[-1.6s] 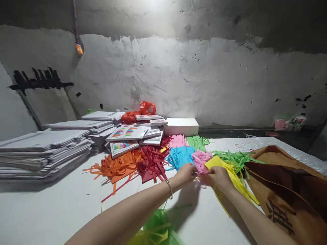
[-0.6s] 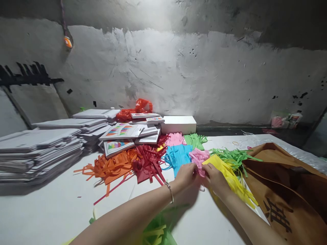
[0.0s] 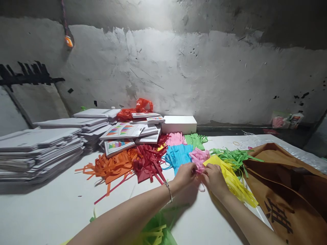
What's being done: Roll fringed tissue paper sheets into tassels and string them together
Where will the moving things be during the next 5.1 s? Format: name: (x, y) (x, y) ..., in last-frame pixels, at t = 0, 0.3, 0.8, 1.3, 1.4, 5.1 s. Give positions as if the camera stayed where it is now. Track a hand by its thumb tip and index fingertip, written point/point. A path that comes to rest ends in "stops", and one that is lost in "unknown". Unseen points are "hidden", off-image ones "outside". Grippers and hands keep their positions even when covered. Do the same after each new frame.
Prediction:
stack of yellow fringed tissue sheets: (228, 176) (228, 176) (228, 176) (228, 176) (228, 176) (216, 172)
left hand: (199, 173)/(196, 172) (201, 174)/(197, 174) (200, 173)/(196, 174) (200, 174)/(196, 175) (200, 174)/(196, 175) (218, 153)/(216, 150)

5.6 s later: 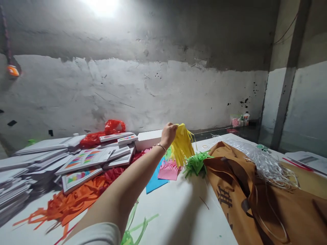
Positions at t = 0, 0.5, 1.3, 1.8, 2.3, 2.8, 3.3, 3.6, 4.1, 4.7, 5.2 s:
stack of yellow fringed tissue sheets: (181, 144) (186, 167) stops
left hand: (181, 132)/(180, 128) outside/(197, 218) outside outside unknown

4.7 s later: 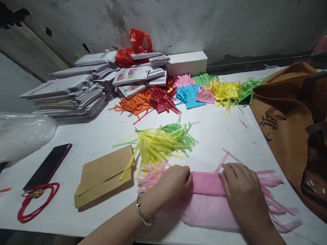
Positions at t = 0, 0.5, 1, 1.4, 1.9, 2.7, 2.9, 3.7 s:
pink fringed tissue sheet: (206, 183) (205, 185) (202, 192) (203, 190) (199, 191) (204, 192) (199, 191) (199, 195)
left hand: (187, 175)/(185, 185) (195, 187)/(196, 180) (187, 196)/(189, 199) (188, 183)/(185, 190) (192, 192)/(193, 197) (188, 186)/(189, 191) (192, 192)/(192, 196) (191, 190)/(193, 197)
right hand: (223, 175)/(220, 174) (218, 198)/(205, 191) (222, 203)/(209, 198) (219, 183)/(218, 188) (208, 196)/(201, 200) (219, 190)/(213, 189) (208, 196)/(200, 200) (214, 200)/(203, 197)

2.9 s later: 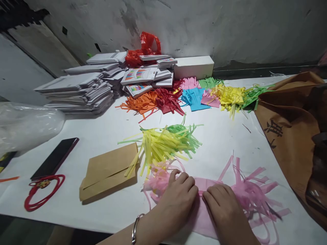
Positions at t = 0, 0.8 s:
right hand: (212, 198)/(203, 202) (217, 203)/(206, 199)

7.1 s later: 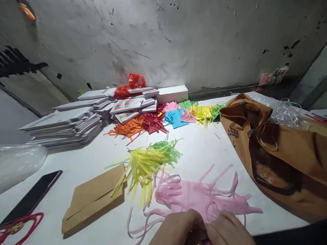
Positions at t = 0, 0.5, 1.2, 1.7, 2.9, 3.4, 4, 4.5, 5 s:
pink fringed tissue sheet: (207, 226) (150, 171) (140, 168) (142, 171) stops
pink fringed tissue sheet: (197, 197) (191, 205) (190, 208) (192, 204) (190, 204) (189, 204) (187, 206) (189, 208) (185, 207)
left hand: (202, 230)/(202, 230) (105, 164)/(109, 160) (141, 188)/(147, 179) (179, 219)/(186, 220) (186, 206)/(187, 212) (173, 199)/(175, 207) (182, 204)/(182, 208) (174, 205)/(177, 212) (178, 210)/(181, 211)

